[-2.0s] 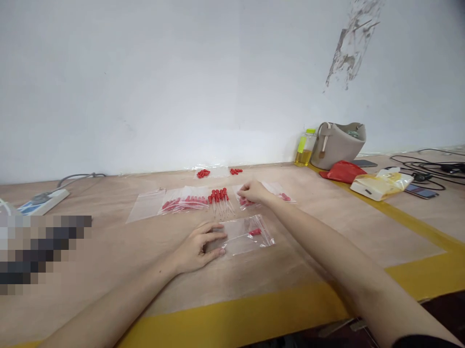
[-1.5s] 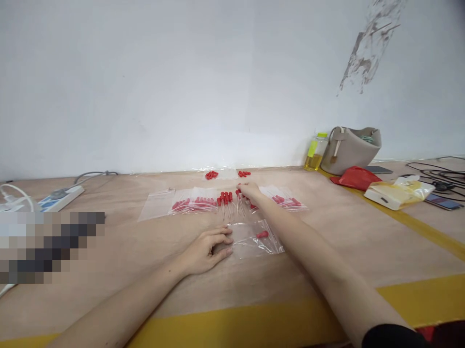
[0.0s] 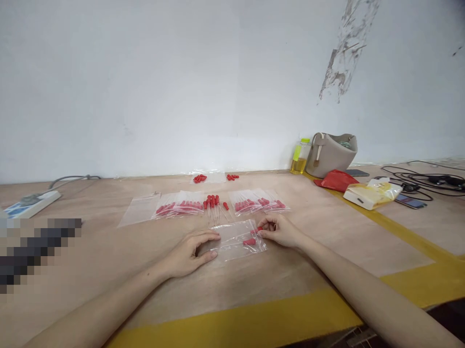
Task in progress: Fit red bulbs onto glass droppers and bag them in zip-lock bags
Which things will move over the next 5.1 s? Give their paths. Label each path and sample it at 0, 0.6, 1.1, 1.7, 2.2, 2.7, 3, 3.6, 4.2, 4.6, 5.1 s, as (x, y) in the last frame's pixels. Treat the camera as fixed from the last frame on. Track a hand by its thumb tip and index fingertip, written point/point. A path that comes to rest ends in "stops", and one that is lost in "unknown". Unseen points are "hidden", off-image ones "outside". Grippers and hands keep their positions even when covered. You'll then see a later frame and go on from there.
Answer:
glass dropper with red bulb: (248, 233) (239, 240) (239, 240) (239, 240) (239, 240) hidden hidden hidden hidden hidden hidden
glass dropper with red bulb: (228, 211) (228, 211) (231, 205) (270, 215) (271, 216) (246, 235) (236, 239) (237, 237) hidden hidden hidden
glass dropper with red bulb: hidden hidden hidden (220, 206) (220, 206) (220, 206) (220, 206) (220, 206) (220, 206) (218, 206) (268, 205)
right hand: (259, 233)/(258, 231) (245, 212)/(244, 212) (227, 197)/(227, 200) (272, 205)/(276, 203) (275, 206)/(278, 205) (258, 233)/(260, 230) (253, 236)/(246, 236) (254, 249)/(249, 234) (237, 206)/(239, 207) (212, 197)/(217, 201) (269, 190)/(273, 189)

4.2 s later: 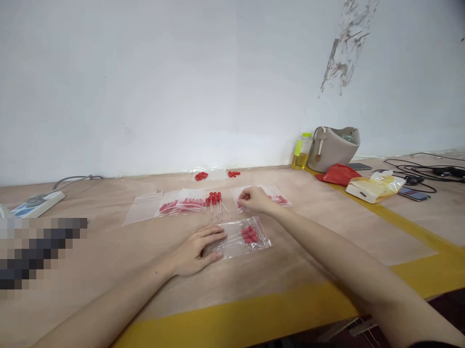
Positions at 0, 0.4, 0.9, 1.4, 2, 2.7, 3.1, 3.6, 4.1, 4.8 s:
glass dropper with red bulb: (222, 203) (220, 203) (270, 201) (270, 211) (252, 225) (238, 232) hidden hidden hidden hidden
glass dropper with red bulb: hidden hidden (222, 205) (222, 205) (222, 205) (222, 205) (222, 205) (234, 195) (273, 209) (269, 213)
right hand: (239, 203)/(241, 203) (214, 194)/(219, 198) (271, 186)/(275, 185) (272, 201)/(278, 202) (263, 214)/(269, 214) (259, 216)/(258, 212) (234, 208)/(233, 201) (225, 197)/(226, 185) (275, 203)/(284, 196) (268, 209)/(279, 205)

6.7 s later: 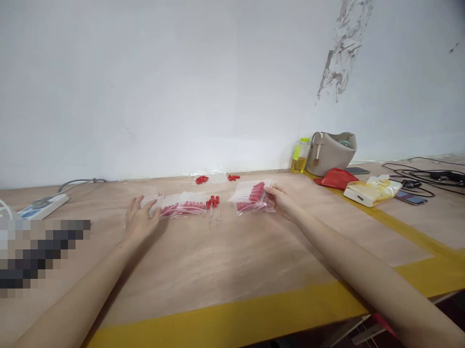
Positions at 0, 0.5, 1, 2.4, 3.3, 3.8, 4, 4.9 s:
clear zip-lock bag: (249, 192) (235, 205) (234, 206) hidden (233, 203) stops
clear zip-lock bag: (147, 205) (148, 206) (157, 193) (230, 245) (235, 240) stops
glass dropper with red bulb: (218, 206) (218, 206) (218, 206) (228, 199) (267, 218) (248, 232) (246, 234) (245, 235)
left hand: (159, 206)/(156, 201) (150, 213)/(145, 218) (151, 201)/(155, 196) (215, 261)/(228, 248) (219, 255)/(229, 243) (221, 254)/(230, 236) stops
right hand: (264, 189)/(265, 189) (236, 209)/(246, 209) (238, 219)/(238, 215) (226, 205)/(230, 189) (271, 209)/(277, 205) (260, 228)/(265, 225) (258, 236)/(261, 232) (255, 234)/(256, 228)

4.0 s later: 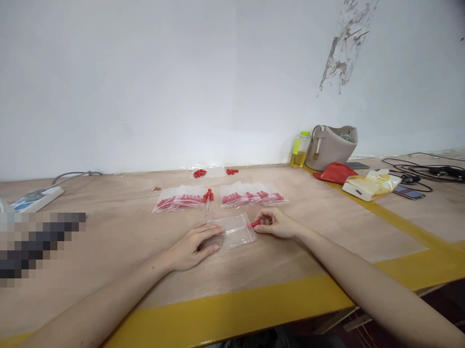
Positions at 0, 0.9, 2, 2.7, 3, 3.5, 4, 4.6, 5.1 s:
glass dropper with red bulb: (243, 227) (242, 228) (237, 236) (237, 236) (237, 236) (237, 236) (237, 236) hidden hidden
glass dropper with red bulb: (213, 202) (213, 202) (213, 202) (210, 200) (224, 185) (270, 206) (253, 227) (240, 235) hidden
left hand: (218, 247)/(228, 230) (218, 247)/(228, 231) (215, 248)/(226, 238) (214, 245)/(224, 233) (212, 240)/(222, 229) (215, 247)/(224, 234) unknown
right hand: (256, 229)/(258, 226) (252, 227)/(254, 221) (256, 227)/(258, 232) (202, 192)/(206, 191) (216, 190)/(222, 180) (265, 204)/(273, 193) (265, 222)/(264, 219) (260, 227)/(256, 228) (229, 203)/(230, 202)

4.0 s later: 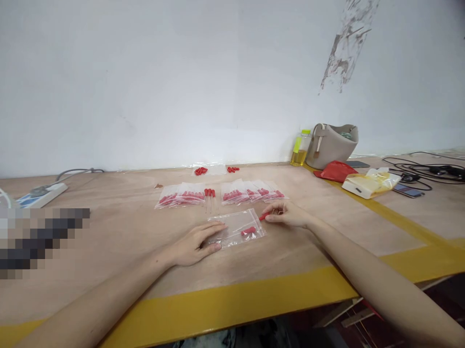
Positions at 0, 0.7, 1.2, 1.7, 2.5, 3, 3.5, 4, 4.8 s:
glass dropper with red bulb: (253, 222) (241, 231) hidden hidden hidden hidden hidden hidden hidden
glass dropper with red bulb: (214, 200) (214, 200) (214, 200) (229, 204) (255, 212) (240, 223) (239, 226) hidden hidden
right hand: (265, 218)/(264, 215) (260, 223)/(256, 224) (230, 199)/(231, 199) unknown

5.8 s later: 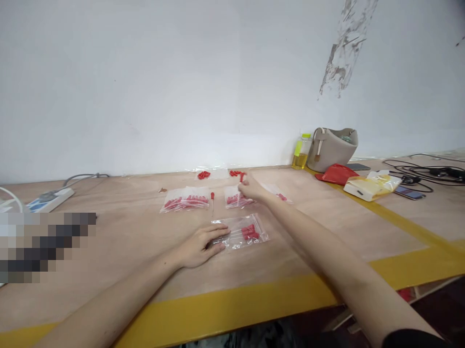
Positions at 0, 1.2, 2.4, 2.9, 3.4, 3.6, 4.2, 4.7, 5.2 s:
glass dropper with red bulb: (240, 189) (251, 223) hidden hidden hidden hidden hidden hidden hidden
glass dropper with red bulb: (213, 203) (213, 203) (213, 203) (244, 204) (274, 204) (266, 207) (248, 219) (237, 225) hidden
left hand: (224, 246)/(233, 232) (224, 245)/(232, 227) (225, 245)/(232, 232) (223, 246)/(233, 232) (223, 245)/(233, 229) (223, 245)/(233, 229) (223, 245)/(231, 227) (222, 246)/(232, 228) (228, 237)/(232, 226)
right hand: (238, 188)/(237, 177) (259, 224)/(259, 217) (227, 201)/(227, 201) unknown

